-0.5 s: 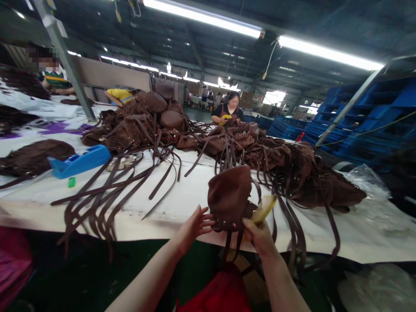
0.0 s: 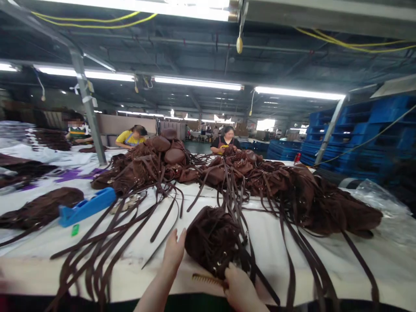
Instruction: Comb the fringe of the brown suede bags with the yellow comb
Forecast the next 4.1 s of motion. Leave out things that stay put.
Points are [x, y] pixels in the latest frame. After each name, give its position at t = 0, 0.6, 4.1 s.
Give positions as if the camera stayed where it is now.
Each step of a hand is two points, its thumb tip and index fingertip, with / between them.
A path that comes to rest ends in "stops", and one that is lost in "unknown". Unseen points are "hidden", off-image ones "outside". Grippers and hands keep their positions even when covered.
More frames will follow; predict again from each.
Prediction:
brown suede fringed bag: [213, 240] [200, 253] outside
yellow comb: [211, 281] [236, 253] hidden
left hand: [184, 227]/[180, 226] [209, 251]/[206, 233] outside
right hand: [229, 285]/[220, 276] [237, 262]/[233, 257] unknown

